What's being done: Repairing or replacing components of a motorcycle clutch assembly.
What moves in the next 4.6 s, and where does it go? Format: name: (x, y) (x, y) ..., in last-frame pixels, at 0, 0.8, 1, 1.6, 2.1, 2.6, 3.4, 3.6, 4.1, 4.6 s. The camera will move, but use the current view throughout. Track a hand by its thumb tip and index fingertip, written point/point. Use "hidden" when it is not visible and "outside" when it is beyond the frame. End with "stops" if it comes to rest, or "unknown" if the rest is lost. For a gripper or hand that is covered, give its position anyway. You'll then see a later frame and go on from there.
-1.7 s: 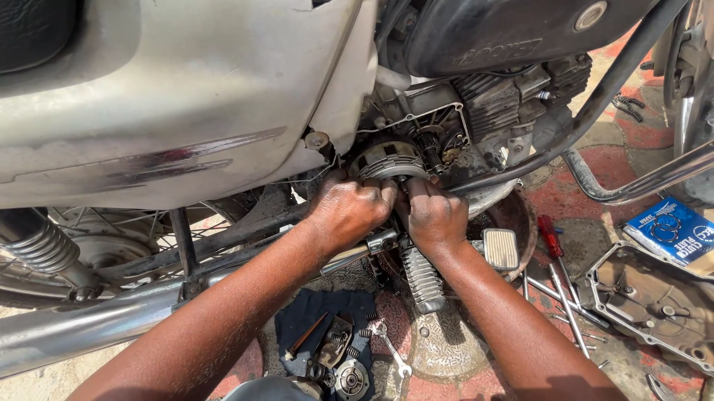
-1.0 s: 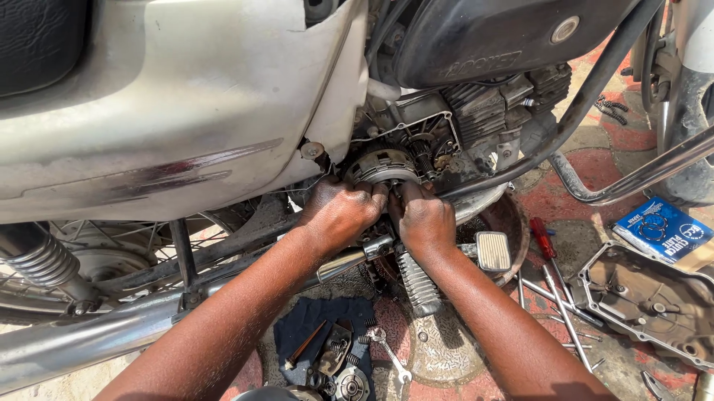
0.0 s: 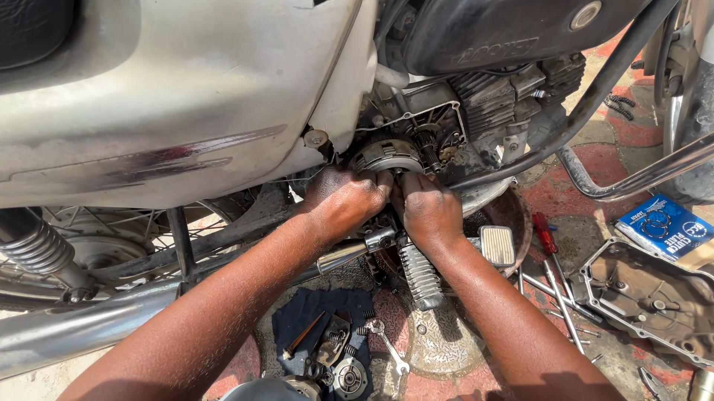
left hand: (369, 196)/(377, 177) (380, 192)/(382, 182) (384, 190)/(385, 180) (381, 199)/(382, 186) (380, 195)/(382, 181) (382, 192)/(391, 174) (380, 191)/(392, 177) (379, 190)/(388, 177) (378, 193)/(396, 172) (371, 192)/(403, 158)
right hand: (401, 194)/(409, 189) (396, 197)/(407, 180) (393, 196)/(406, 183) (398, 197)/(406, 184) (392, 200)/(404, 185) (390, 197)/(404, 183) (386, 185)/(397, 187) (387, 186)/(397, 185) (392, 182)/(396, 183) (382, 176)/(393, 182)

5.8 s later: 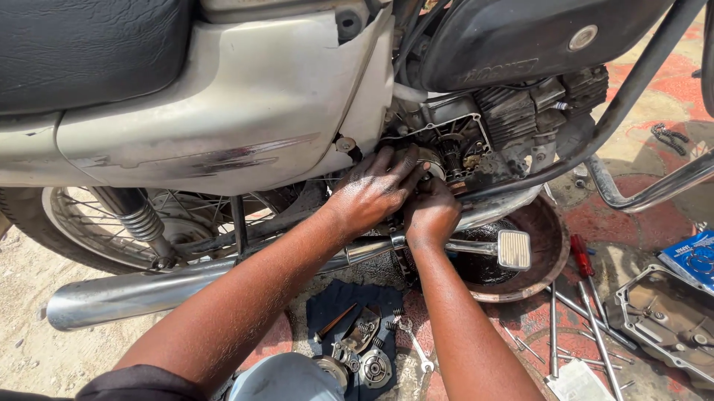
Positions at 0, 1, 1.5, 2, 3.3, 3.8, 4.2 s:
round metal clutch assembly: (422, 165) (405, 159) (399, 157) (407, 172) (398, 163) (394, 163) (401, 162)
right hand: (412, 183)/(417, 191) (401, 218)/(409, 211) (473, 251)/(480, 247) (404, 203)/(411, 203) (392, 192)/(400, 190) (389, 200)/(398, 203) (391, 197)/(399, 200)

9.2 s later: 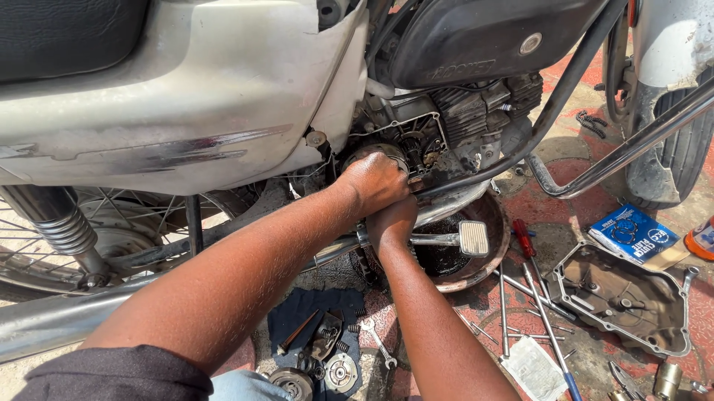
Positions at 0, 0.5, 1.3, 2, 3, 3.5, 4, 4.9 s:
bunch of clutch springs: (349, 331) (349, 331) (349, 331) hidden (359, 316) (337, 335) (355, 320) (395, 288)
left hand: (382, 195)/(377, 192) (379, 191)/(377, 186) (381, 185)/(378, 179) (279, 195)/(295, 207) (271, 197)/(279, 191) (266, 198)/(273, 193) (270, 197)/(274, 193) (337, 201)/(346, 208)
right hand: (375, 196)/(379, 196) (374, 185)/(388, 165) (374, 185)/(392, 169) (329, 322)/(337, 315) (372, 297)/(367, 292) (341, 344)/(354, 331) (350, 349)/(346, 331) (406, 266)/(404, 271)

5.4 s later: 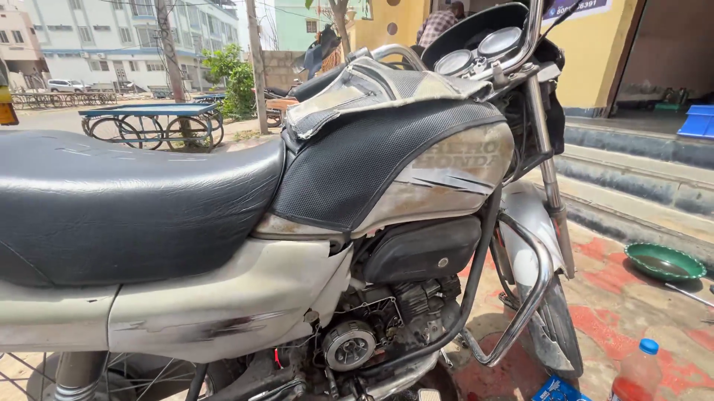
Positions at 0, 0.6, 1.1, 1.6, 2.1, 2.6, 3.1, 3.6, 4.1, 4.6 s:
single clutch coil spring: hidden outside outside (358, 385) (357, 364) (357, 364) (357, 363) (363, 378) hidden hidden

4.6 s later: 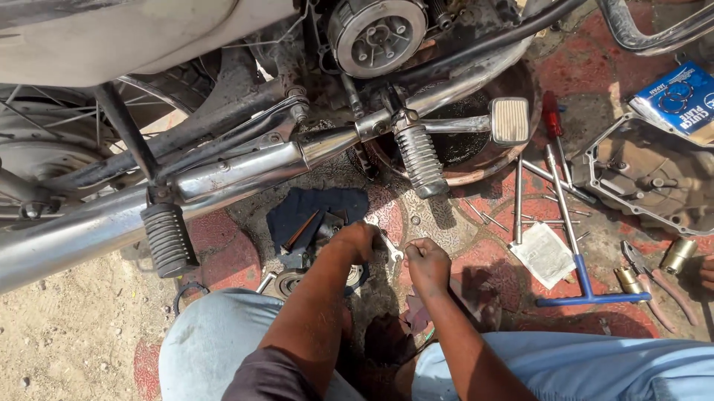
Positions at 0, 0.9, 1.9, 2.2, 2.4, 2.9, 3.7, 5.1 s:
round metal rotor disc: hidden hidden hidden hidden hidden hidden (296, 282) (321, 231)
metal clutch lifter bracket: (331, 226) hidden hidden hidden hidden hidden hidden (301, 257)
left hand: (369, 255)/(372, 241) (311, 163)/(321, 145) (224, 101)/(250, 87) (221, 101)/(246, 86) (221, 107)/(249, 95) (234, 111)/(255, 99) (231, 127)/(253, 128) (303, 279)/(304, 278)
right hand: (408, 245)/(408, 247) (333, 225)/(336, 214) (356, 193)/(361, 188) (345, 213)/(351, 214) (325, 246)/(317, 242) (347, 211)/(354, 214) (299, 289)/(312, 283) (328, 229)/(333, 220)

